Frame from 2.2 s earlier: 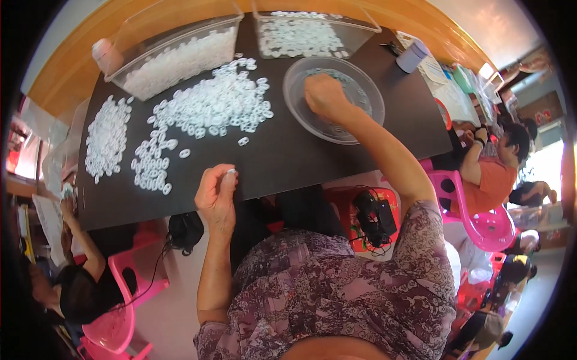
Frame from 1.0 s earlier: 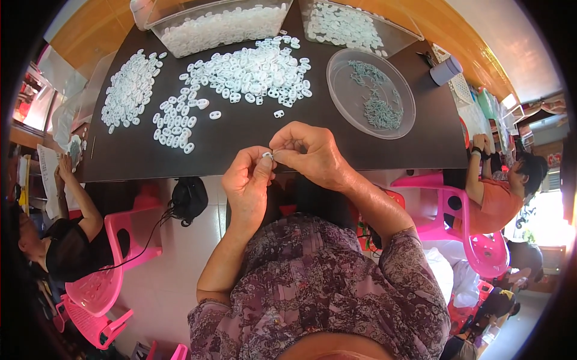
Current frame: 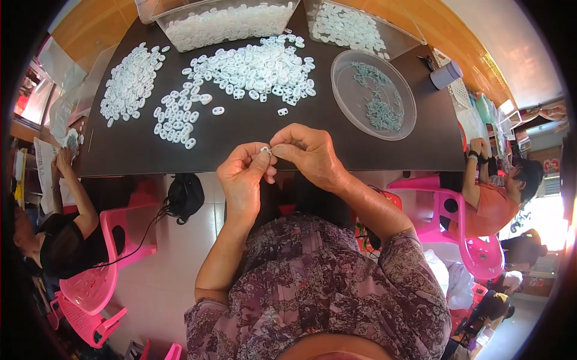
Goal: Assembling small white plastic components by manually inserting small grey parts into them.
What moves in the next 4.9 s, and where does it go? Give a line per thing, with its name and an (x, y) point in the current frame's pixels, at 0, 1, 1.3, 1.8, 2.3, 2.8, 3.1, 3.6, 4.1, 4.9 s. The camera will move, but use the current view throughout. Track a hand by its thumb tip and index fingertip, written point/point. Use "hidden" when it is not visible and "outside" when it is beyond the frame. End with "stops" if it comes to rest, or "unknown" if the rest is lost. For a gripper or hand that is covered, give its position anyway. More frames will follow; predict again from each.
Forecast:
white two-hole plastic insert: (264, 149) (259, 140) (258, 141) (256, 143) (255, 140) (255, 144) (275, 139) (278, 147) (278, 149) (273, 154)
small grey spring: (270, 150) (266, 140) (266, 140) (263, 142) (262, 139) (263, 141) (283, 137) (285, 145) (285, 148) (278, 152)
white oval plastic shell: hidden hidden hidden (309, 116) (303, 120) (305, 128) (293, 134) (292, 147) (297, 146) (284, 147)
left hand: (266, 150)/(270, 149) (258, 141)/(260, 138) (259, 142)/(261, 138) (256, 143)/(259, 140) (255, 141)/(258, 138) (256, 143)/(257, 141) (275, 139)/(277, 137) (277, 147)/(281, 144) (278, 151)/(280, 146) (275, 158)/(275, 148)
right hand: (277, 150)/(275, 148) (310, 96)/(297, 89) (304, 97)/(305, 93) (316, 119)/(318, 113) (308, 120)/(305, 111) (308, 130)/(307, 126) (300, 139)/(300, 131) (298, 152)/(295, 141) (302, 148)/(299, 139) (290, 149)/(286, 140)

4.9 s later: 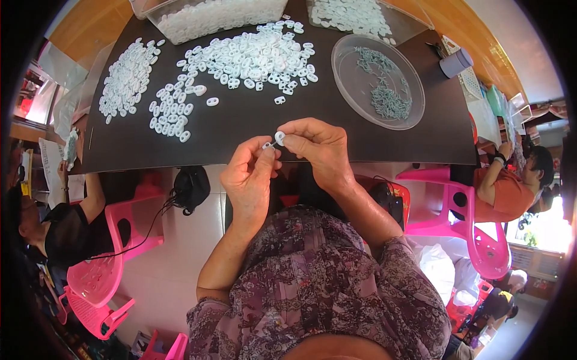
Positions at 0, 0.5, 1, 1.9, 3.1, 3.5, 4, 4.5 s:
white two-hole plastic insert: (268, 146) (267, 146) (266, 146) (273, 140) (266, 150) (263, 152) (261, 157) (267, 146)
white oval plastic shell: (279, 138) (276, 140) (271, 142) (277, 143) (270, 153) (266, 155) (264, 160) (268, 147)
left hand: (270, 149)/(271, 139) (270, 149)/(270, 138) (270, 147)/(266, 133) (266, 143)/(270, 132) (260, 155)/(262, 143) (252, 155)/(255, 146) (252, 161)/(256, 154) (254, 149)/(257, 136)
right hand: (286, 140)/(282, 130) (284, 141)/(279, 134) (280, 143)/(274, 137) (281, 150)/(278, 132) (271, 158)/(272, 141) (263, 160)/(267, 142) (262, 162)/(266, 149) (274, 146)/(273, 138)

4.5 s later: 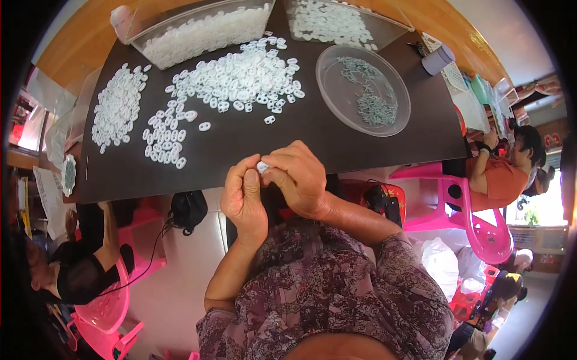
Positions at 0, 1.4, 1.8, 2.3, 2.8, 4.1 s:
white two-hole plastic insert: (270, 119) (270, 119) (276, 127) (273, 137) (269, 146) (255, 157)
left hand: (250, 171)/(252, 158) (272, 127)/(269, 124) (273, 128)/(269, 127) (272, 141)/(267, 139) (270, 149)/(264, 151) (256, 160)/(253, 151)
right hand: (269, 167)/(268, 160) (351, 79)/(348, 74) (348, 81)/(346, 80) (332, 81)/(336, 80) (337, 92)/(336, 87) (270, 148)/(263, 144)

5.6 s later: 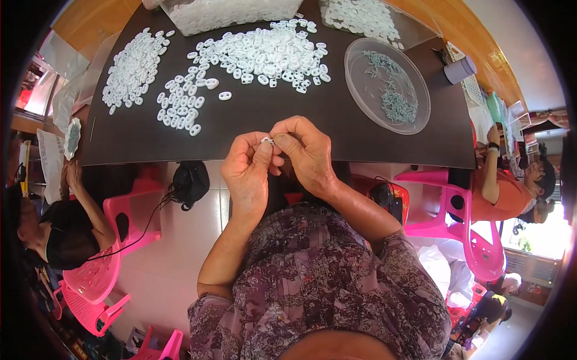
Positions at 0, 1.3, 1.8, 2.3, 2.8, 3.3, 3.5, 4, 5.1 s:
white two-hole plastic insert: (267, 140) (260, 143) (258, 140) (259, 137) (261, 129) (260, 129) (261, 128) (255, 128) (266, 140)
small grey spring: (272, 139) hidden (264, 139) (267, 135) (269, 126) (267, 126) (268, 126) (263, 125) (273, 136)
white oval plastic shell: hidden hidden hidden hidden hidden (299, 89) (303, 87) (284, 127) (281, 133)
left hand: (267, 141)/(269, 138) (262, 144)/(264, 139) (259, 141)/(262, 136) (259, 137)/(261, 133) (260, 129)/(262, 123) (260, 129)/(262, 124) (261, 129)/(263, 124) (255, 130)/(257, 124) (266, 141)/(266, 130)
right hand: (279, 135)/(276, 135) (272, 137)/(270, 136) (270, 137)/(270, 136) (286, 120)/(286, 117) (323, 89)/(319, 86) (308, 90)/(307, 87) (306, 87)/(307, 84) (288, 129)/(285, 120) (288, 132)/(283, 125)

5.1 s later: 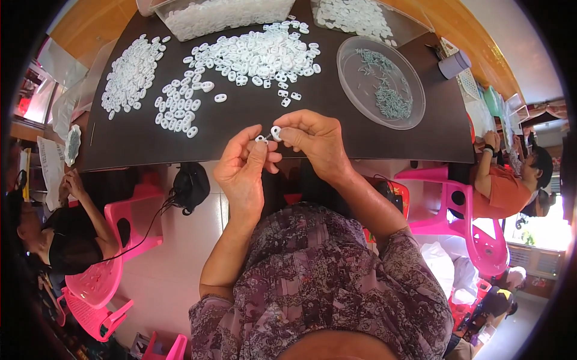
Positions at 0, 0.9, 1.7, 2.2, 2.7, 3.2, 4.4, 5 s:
white two-hole plastic insert: (261, 139) (262, 141) (263, 138) (263, 135) (266, 134) (267, 136) (264, 143) (267, 150)
white oval plastic shell: (276, 132) (269, 135) (268, 139) (268, 139) (271, 137) (271, 141) (267, 147) (270, 154)
left hand: (261, 140)/(261, 130) (263, 142)/(266, 135) (261, 141)/(261, 131) (258, 137)/(260, 131) (257, 137)/(259, 129) (260, 140)/(259, 131) (253, 149)/(256, 138) (254, 158)/(260, 149)
right hand: (282, 131)/(277, 125) (277, 134)/(271, 129) (277, 144)/(269, 132) (273, 145)/(266, 126) (274, 143)/(272, 125) (272, 147)/(273, 131) (267, 153)/(268, 136) (265, 157)/(271, 141)

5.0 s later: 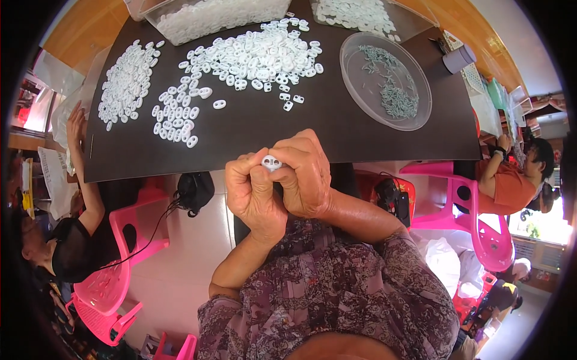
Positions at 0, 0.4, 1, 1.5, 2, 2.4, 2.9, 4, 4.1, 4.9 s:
white two-hole plastic insert: (270, 161) (270, 156) (363, 31) hidden hidden hidden hidden hidden hidden hidden
white oval plastic shell: (273, 165) (272, 158) (363, 31) hidden hidden hidden hidden hidden hidden hidden
white two-hole plastic insert: (288, 105) (288, 105) (288, 105) hidden hidden hidden hidden (261, 143) (262, 144) (265, 151)
small grey spring: hidden hidden hidden hidden hidden hidden (312, 106) (270, 141) (270, 142) hidden
left hand: (257, 170)/(263, 159) (260, 160)/(266, 154) (259, 136)/(256, 122) (287, 110)/(284, 108) (286, 120)/(282, 116) (286, 124)/(290, 118) (282, 131)/(278, 123) (265, 148)/(252, 126) (265, 148)/(253, 126) (267, 151)/(262, 135)
right hand: (268, 168)/(274, 152) (269, 161)/(274, 148) (368, 37)/(369, 31) (363, 27)/(363, 22) (373, 79)/(371, 75) (361, 86)/(363, 85) (316, 112)/(318, 103) (278, 147)/(275, 134) (278, 147)/(275, 134) (275, 149)/(275, 141)

